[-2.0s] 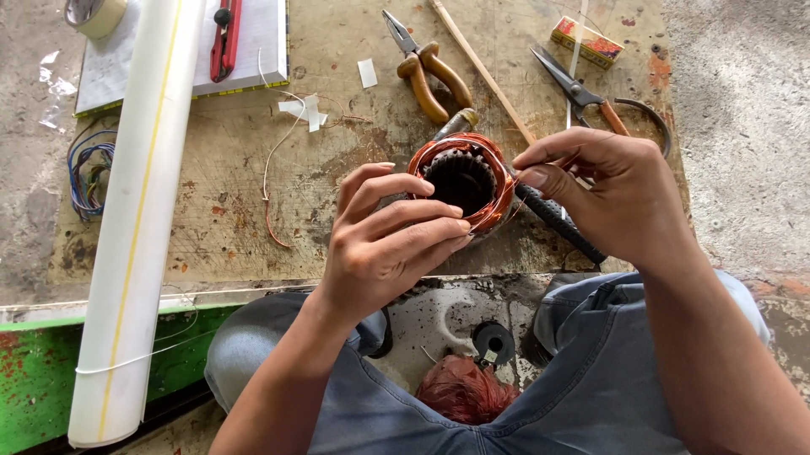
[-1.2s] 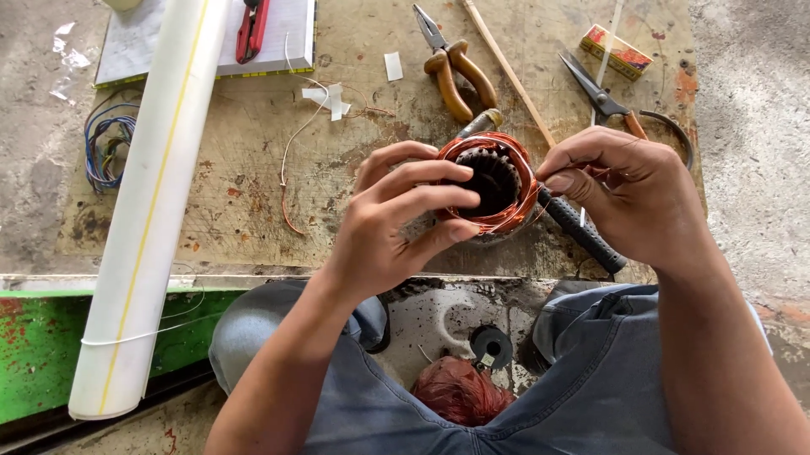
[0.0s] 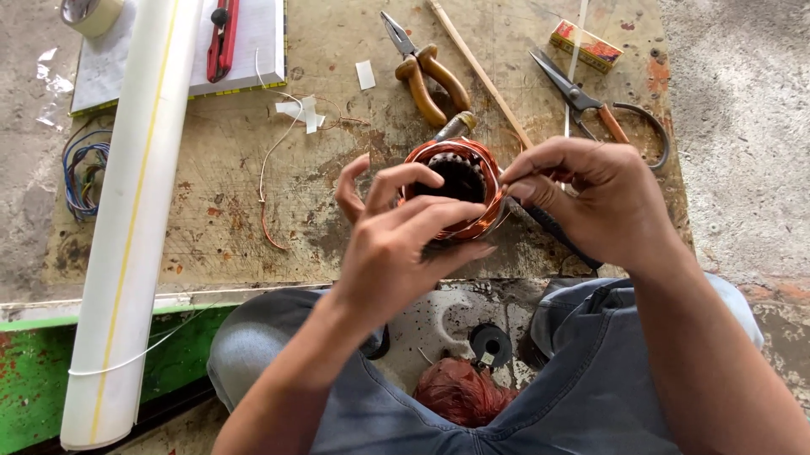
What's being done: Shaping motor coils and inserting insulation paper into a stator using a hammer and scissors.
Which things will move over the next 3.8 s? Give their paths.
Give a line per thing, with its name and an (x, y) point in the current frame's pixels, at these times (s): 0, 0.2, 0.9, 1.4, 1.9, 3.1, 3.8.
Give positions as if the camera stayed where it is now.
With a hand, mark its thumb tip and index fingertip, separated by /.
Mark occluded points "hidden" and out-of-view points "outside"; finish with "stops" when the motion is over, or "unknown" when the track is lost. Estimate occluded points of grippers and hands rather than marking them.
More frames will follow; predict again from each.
motor stator with copper coils: (453, 188) (440, 188) stops
left hand: (487, 246)/(475, 212) (459, 258)/(454, 217) (476, 223)/(466, 221) (476, 219)/(466, 222) (475, 225)/(462, 222) (406, 221)/(386, 180) (492, 217)/(476, 205)
right hand: (509, 191)/(507, 177) (494, 207)/(492, 194) (494, 213)/(490, 200) (531, 275)/(524, 258) (495, 219)/(487, 211) (495, 210)/(483, 208) (495, 210)/(486, 206)

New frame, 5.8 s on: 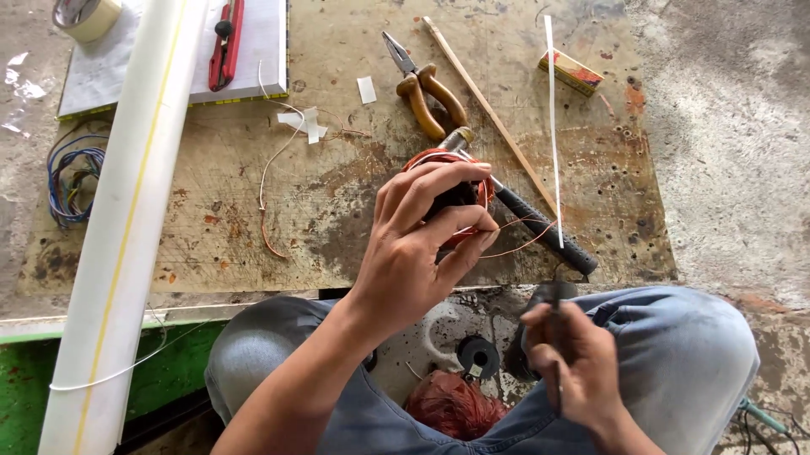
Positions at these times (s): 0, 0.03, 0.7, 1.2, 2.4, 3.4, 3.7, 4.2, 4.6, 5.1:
scissors with orange-wrapped handles: (556, 326) (549, 317) (518, 304) (523, 306) (511, 295) (514, 300) (700, 226) (583, 115) stops
left hand: (493, 229)/(493, 225) (494, 230)/(494, 225) (497, 241)/(495, 231) (491, 227)/(487, 215) (497, 240)/(491, 232) (498, 241)/(494, 233) (499, 246)/(494, 237) (452, 233)/(450, 225) (460, 312)/(434, 203) (485, 238)/(475, 207)
right hand: (539, 338)/(529, 322) (534, 337)/(525, 324) (505, 321)/(498, 315) (509, 328)/(501, 318) (500, 316)/(490, 312) (501, 321)/(487, 319) (668, 226)/(627, 228) (592, 146)/(618, 119) (505, 275)/(498, 252) (546, 184)/(569, 169)

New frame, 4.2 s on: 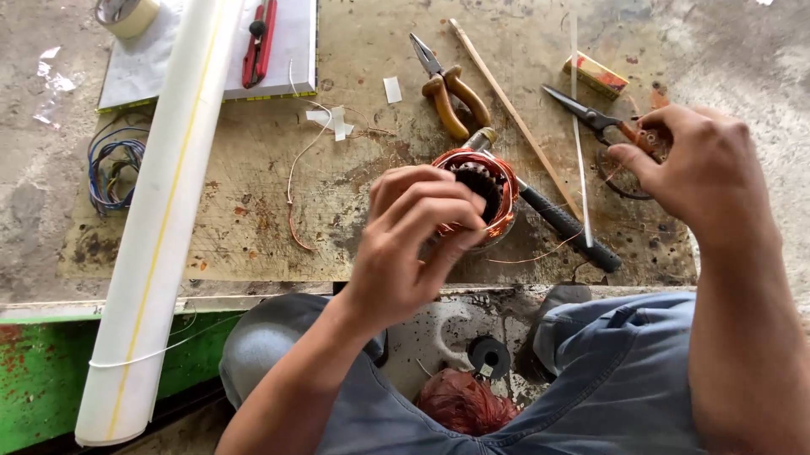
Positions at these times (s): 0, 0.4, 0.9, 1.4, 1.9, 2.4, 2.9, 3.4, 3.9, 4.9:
left hand: (478, 234)/(477, 226) (483, 310)/(463, 204) (508, 241)/(500, 210) (497, 254)/(496, 206) (496, 252)/(490, 234) (506, 242)/(501, 217) (563, 271)/(553, 217) (514, 251)/(524, 245) (490, 254)/(506, 247) (488, 256)/(489, 247)
right hand: (615, 155)/(642, 129) (525, 278)/(519, 254) (570, 190)/(593, 177) (526, 239)/(528, 178) (516, 209)/(520, 200) (534, 217)/(538, 204) (525, 230)/(525, 215) (516, 235)/(515, 214) (526, 202)/(514, 202) (522, 217)/(509, 213)

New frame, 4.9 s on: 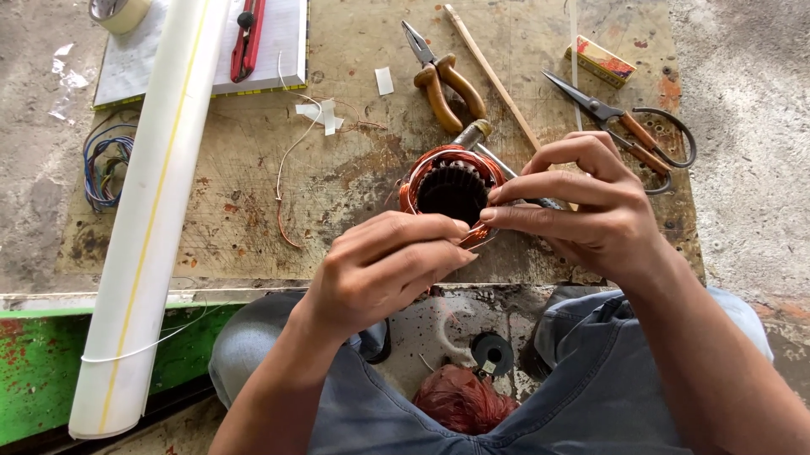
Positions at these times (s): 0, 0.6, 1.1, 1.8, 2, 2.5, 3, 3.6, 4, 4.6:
scissors with orange-wrapped handles: (614, 115) (614, 115) (614, 115) (614, 115) (614, 115) (614, 115) (614, 115) (612, 121) (705, 161) (471, 327)
left hand: (462, 262)/(462, 253) (469, 239)/(449, 252) (470, 248)/(454, 255) (459, 246)/(441, 263) (458, 247)/(443, 257) (447, 237)/(458, 235) (447, 230)/(443, 227) (459, 233)/(449, 231) (455, 235)/(443, 235) (444, 244)/(446, 242)
right hand: (506, 217)/(490, 214) (491, 252)/(512, 212) (494, 247)/(509, 223) (515, 204)/(493, 219) (517, 207)/(493, 221) (510, 206)/(493, 217) (515, 206)/(496, 220) (623, 157)/(637, 124) (700, 142)/(701, 122) (472, 365)/(458, 359)

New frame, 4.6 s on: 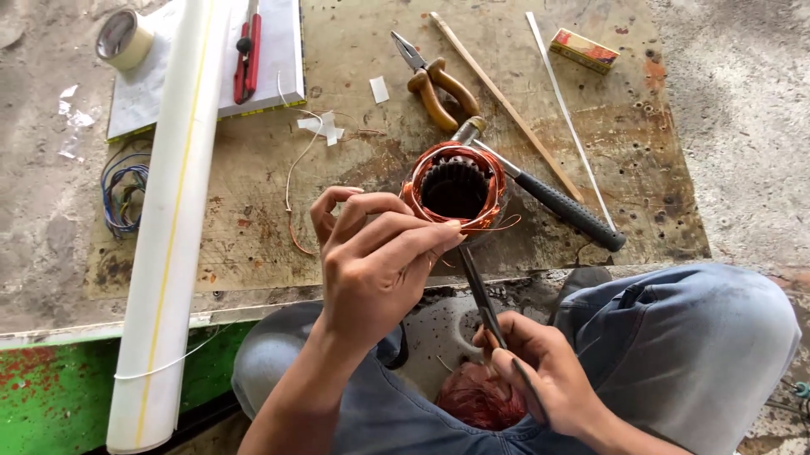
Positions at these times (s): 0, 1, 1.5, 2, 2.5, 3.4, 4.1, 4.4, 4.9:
motor stator with copper coils: (453, 190) (457, 190) (454, 189) (452, 190) (452, 190) (466, 194) (460, 194) (473, 190) (473, 190)
scissors with orange-wrapped handles: (487, 316) (486, 302) (483, 302) (488, 299) (486, 299) (585, 89) stops
red utility knife: (247, 54) (247, 54) (247, 54) (247, 54) (247, 54) (247, 54) (247, 54) (247, 54) (245, 31)
left hand: (454, 231)/(456, 229) (456, 241)/(459, 245) (474, 241)/(467, 238) (470, 228)/(471, 218) (476, 229)/(473, 225) (281, 138)/(240, 97) (482, 259)/(395, 106) (388, 212)/(356, 93) (266, 65)/(244, 32)
right hand: (491, 351)/(477, 347) (486, 331)/(469, 334) (484, 331)/(457, 339) (492, 319)/(462, 335) (489, 325)/(461, 339) (595, 119)/(611, 83) (581, 132)/(588, 116) (654, 74)/(649, 67) (606, 109)/(602, 93)

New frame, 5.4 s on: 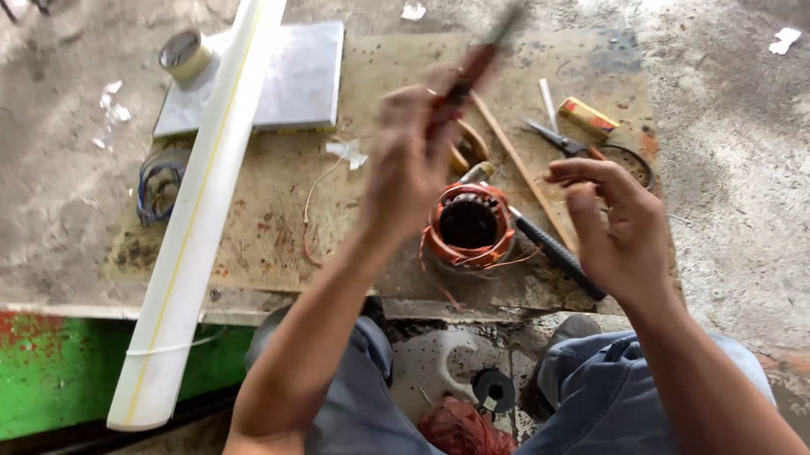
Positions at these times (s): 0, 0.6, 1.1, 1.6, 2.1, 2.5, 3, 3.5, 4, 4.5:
red utility knife: (468, 76) (655, 228) (580, 256) (580, 246) (598, 261) (547, 263) (537, 260) (555, 256) (531, 261) (574, 266)
left hand: (451, 134)/(443, 81) (412, 312)/(426, 143) (500, 292)/(423, 171) (509, 262)/(514, 233) (511, 248)/(515, 235) (514, 253)/(519, 240) (515, 253)/(516, 242) (516, 247)/(515, 243) (511, 247)/(512, 242) (509, 244)/(510, 245)
right hand: (570, 189)/(555, 167) (627, 233)/(619, 213) (531, 264)/(535, 231) (521, 250)/(521, 245) (611, 268)/(550, 224) (556, 277)/(527, 234) (544, 276)/(529, 249) (563, 262)/(544, 246) (539, 273)/(524, 251) (578, 259)/(563, 230)

